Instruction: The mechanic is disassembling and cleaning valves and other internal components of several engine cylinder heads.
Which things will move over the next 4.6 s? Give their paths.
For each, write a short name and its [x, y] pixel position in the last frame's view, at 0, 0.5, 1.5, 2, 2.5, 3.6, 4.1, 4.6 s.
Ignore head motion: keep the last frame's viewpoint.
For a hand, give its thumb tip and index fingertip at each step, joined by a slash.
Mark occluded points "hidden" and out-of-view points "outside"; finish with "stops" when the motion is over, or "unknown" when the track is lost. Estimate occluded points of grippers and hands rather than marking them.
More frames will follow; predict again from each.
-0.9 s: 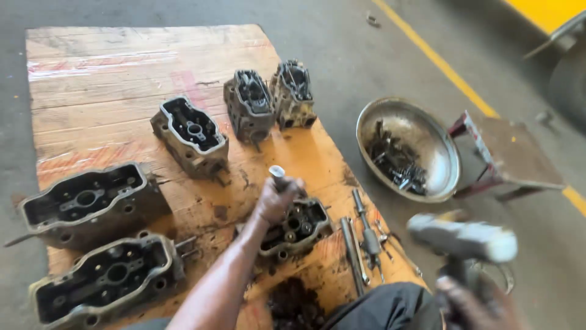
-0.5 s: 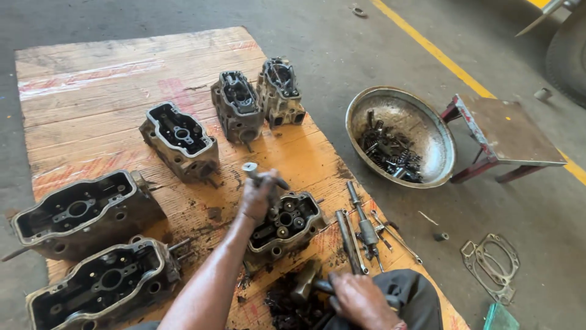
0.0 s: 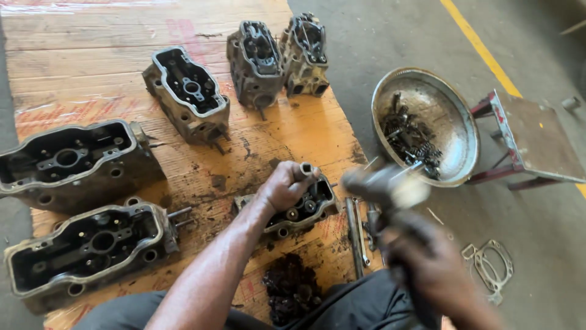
short-handled sledge hammer: [396, 215] [388, 238] [375, 274] [399, 269] [424, 263] [353, 188] hidden hidden
long steel socket tool: [301, 173] [307, 181] [295, 171] [307, 174] [298, 151] [308, 179] [314, 187] [297, 169]
left hand: [318, 174]/[306, 189] [319, 183]/[315, 191] [312, 170]/[299, 185] [318, 178]/[318, 181] [315, 158]/[315, 167] [319, 184]/[318, 188] [320, 191]/[319, 195] [315, 171]/[316, 182]
right hand: [390, 237]/[390, 238] [349, 213]/[353, 215] [374, 292]/[378, 282] unknown

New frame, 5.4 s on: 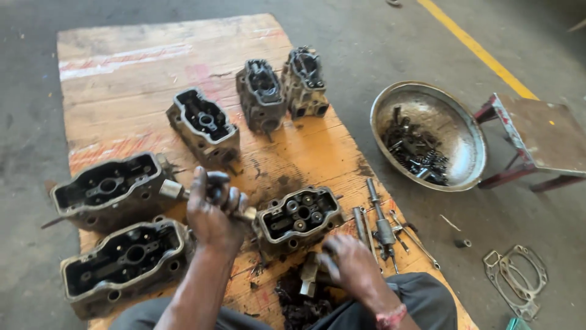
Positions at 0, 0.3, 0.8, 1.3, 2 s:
long steel socket tool: [203, 201] [218, 183] [259, 189] [251, 192] [254, 188]
coiled valve spring: hidden hidden [366, 174] [454, 153] [392, 204]
left hand: [197, 168]/[219, 181] [221, 170]/[236, 179] [262, 184]/[258, 187] stops
right hand: [319, 262]/[328, 241] [286, 217]/[295, 195] [369, 176]/[375, 173] [442, 148]/[444, 146] [386, 207]/[385, 197]

